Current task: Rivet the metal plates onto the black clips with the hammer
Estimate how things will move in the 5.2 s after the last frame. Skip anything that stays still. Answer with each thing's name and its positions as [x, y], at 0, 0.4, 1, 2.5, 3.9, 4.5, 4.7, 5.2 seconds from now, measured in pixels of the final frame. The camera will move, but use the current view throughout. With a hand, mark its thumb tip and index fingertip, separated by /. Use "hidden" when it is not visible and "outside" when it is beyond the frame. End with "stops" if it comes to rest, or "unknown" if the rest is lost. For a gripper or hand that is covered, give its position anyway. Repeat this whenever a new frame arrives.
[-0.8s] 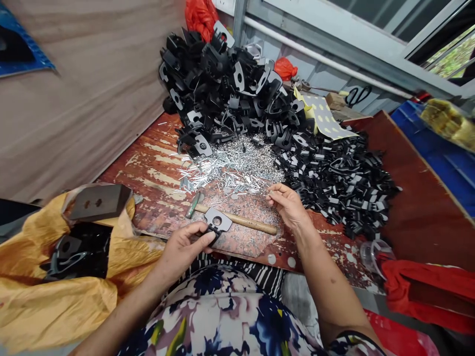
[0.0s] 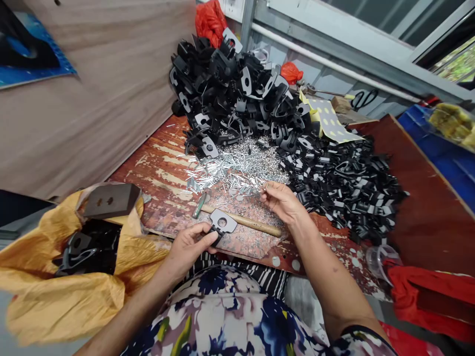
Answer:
small hammer with green head and wooden handle: [239, 220] [239, 220] [239, 220] [239, 220] [222, 232] [224, 225] [237, 230] [237, 230]
black clip with round hole: [221, 224] [230, 239] [230, 241] [208, 228] [179, 238] [62, 242] hidden hidden
black clip with round hole: [209, 147] [209, 147] [209, 147] [209, 147] [209, 147] [209, 147] [209, 147] [224, 164]
left hand: [221, 235]/[213, 240] [236, 260]/[224, 268] [223, 244]/[209, 254] [200, 233]/[198, 239] [173, 230]/[176, 247] [64, 235]/[73, 232] [134, 232]/[139, 235] [199, 228]/[186, 197]
right hand: [263, 186]/[263, 192] [233, 257]/[235, 255] [276, 207]/[270, 208] [209, 243]/[205, 247] [229, 244]/[215, 224] [227, 217]/[224, 214] [223, 167]/[221, 166] [237, 165]/[230, 158]

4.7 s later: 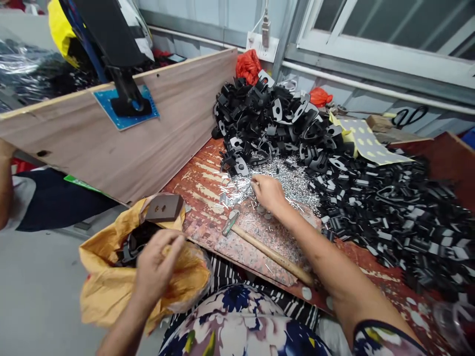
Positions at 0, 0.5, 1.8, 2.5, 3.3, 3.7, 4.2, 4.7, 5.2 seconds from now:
black clip with round hole: [240, 166] [256, 183] [289, 265] [255, 250] [231, 246] [233, 246] [235, 247] [250, 252] [244, 245]
left hand: [182, 238]/[184, 242] [233, 242]/[223, 212] [295, 275]/[294, 281] [255, 265]/[253, 268] [230, 258]/[227, 263] [232, 260]/[229, 265] [234, 261]/[230, 265] [251, 253]/[246, 263] [246, 258]/[239, 268]
right hand: [254, 185]/[252, 184] [268, 185]/[261, 178] [301, 267]/[289, 260] [269, 243]/[258, 240] [255, 203]/[253, 205] [293, 199]/[288, 201] [274, 209]/[275, 211] [254, 251]/[253, 250] [254, 252]/[251, 254]

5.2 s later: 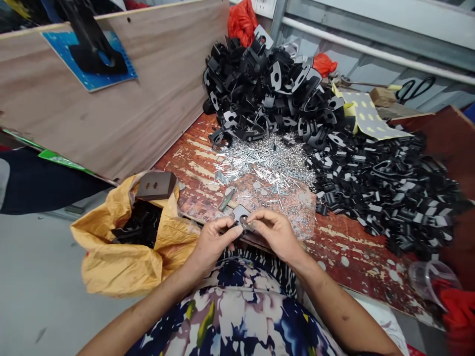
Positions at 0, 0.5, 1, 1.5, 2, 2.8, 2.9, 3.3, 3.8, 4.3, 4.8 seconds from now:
small hammer with green head and wooden handle: [236, 208] [236, 208] [236, 208] [236, 208] [236, 208] [236, 208] [236, 208] [236, 208] [236, 208] [236, 208] [253, 219]
black clip with round hole: [240, 218] [236, 222] [228, 215] [232, 213] [229, 212] [227, 218] [229, 216] [232, 208] [233, 204] [235, 210] [205, 230]
left hand: [242, 228]/[236, 239] [233, 228]/[223, 241] [213, 216]/[220, 220] [226, 213]/[228, 219] [222, 214]/[221, 221] [225, 211]/[227, 213] [228, 212]/[228, 215] [227, 211]/[228, 218] [228, 209]/[225, 214] [233, 224]/[225, 218] [202, 220]/[208, 225]
right hand: [250, 223]/[247, 225] [252, 204]/[248, 205] [251, 199]/[244, 200] [235, 220]/[231, 223] [228, 231]/[222, 236] [231, 227]/[219, 209] [233, 228]/[220, 214] [235, 225]/[220, 215] [233, 222]/[234, 232] [234, 223]/[235, 234] [263, 229]/[269, 229]

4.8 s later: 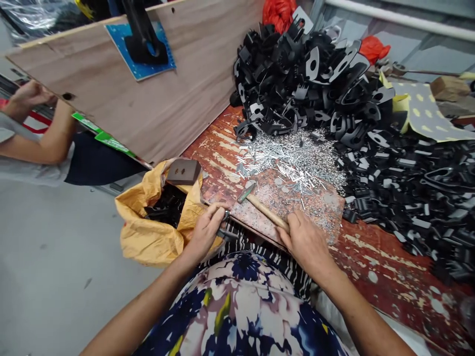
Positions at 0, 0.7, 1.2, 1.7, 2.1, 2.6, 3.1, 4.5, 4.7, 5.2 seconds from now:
small hammer with green head and wooden handle: [272, 216] [275, 221] [274, 216] [281, 221] stops
black clip with round hole: [225, 220] [230, 214] [183, 204] hidden hidden hidden hidden hidden hidden hidden
black clip with round hole: hidden hidden hidden [375, 137] [340, 153] [297, 216] [274, 220] [294, 222] [291, 223] [275, 207]
left hand: [223, 209]/[228, 215] [224, 207]/[226, 220] [176, 193]/[177, 194] [212, 206]/[211, 206] [283, 215]/[276, 215] [300, 222]/[286, 223] [272, 224]/[263, 217] [295, 231]/[295, 235] [292, 228]/[292, 233] [274, 219]/[271, 222]
right hand: [282, 227]/[288, 228] [288, 241]/[281, 219] [281, 228]/[276, 219] [359, 138]/[364, 138] [347, 166]/[341, 163] [337, 224]/[322, 217] [380, 205]/[370, 195] [302, 223]/[293, 218] [296, 227]/[285, 219] [311, 190]/[307, 188]

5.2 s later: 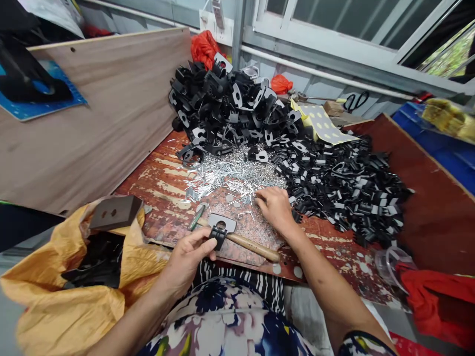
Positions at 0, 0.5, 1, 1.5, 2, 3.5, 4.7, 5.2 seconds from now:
small hammer with green head and wooden handle: [237, 238] [237, 238] [237, 238] [237, 238] [237, 238] [220, 239] [219, 235] [234, 235]
black clip with round hole: [220, 227] [233, 230] [202, 239] [185, 236] [184, 234] [163, 269] [149, 255] hidden
left hand: [219, 240]/[219, 244] [239, 252]/[232, 262] [202, 250]/[190, 264] [178, 245]/[172, 258] [168, 237]/[172, 240] [154, 257]/[164, 248] [135, 240]/[145, 239] [158, 240]/[160, 243]
right hand: [256, 200]/[253, 198] [243, 251]/[245, 252] [219, 209]/[212, 209] [219, 201]/[211, 204] [224, 201]/[214, 204] [228, 246]/[235, 242] [237, 248]/[228, 237] [260, 160]/[259, 154]

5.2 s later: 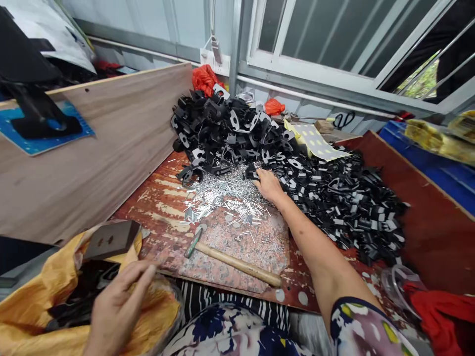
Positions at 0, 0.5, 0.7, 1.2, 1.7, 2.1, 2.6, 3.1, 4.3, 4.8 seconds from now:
black clip with round hole: [253, 172] [222, 254] [223, 251] [226, 265] [244, 254] [235, 258] [215, 246] [222, 246] [207, 253] [204, 255]
left hand: [156, 269]/[157, 272] [221, 249]/[222, 250] [218, 255]/[220, 257] [219, 267]/[220, 268] [245, 265]/[246, 268] [234, 269]/[238, 274] [215, 258]/[213, 261] [224, 255]/[216, 266] [199, 258]/[196, 268] [190, 253]/[195, 259]

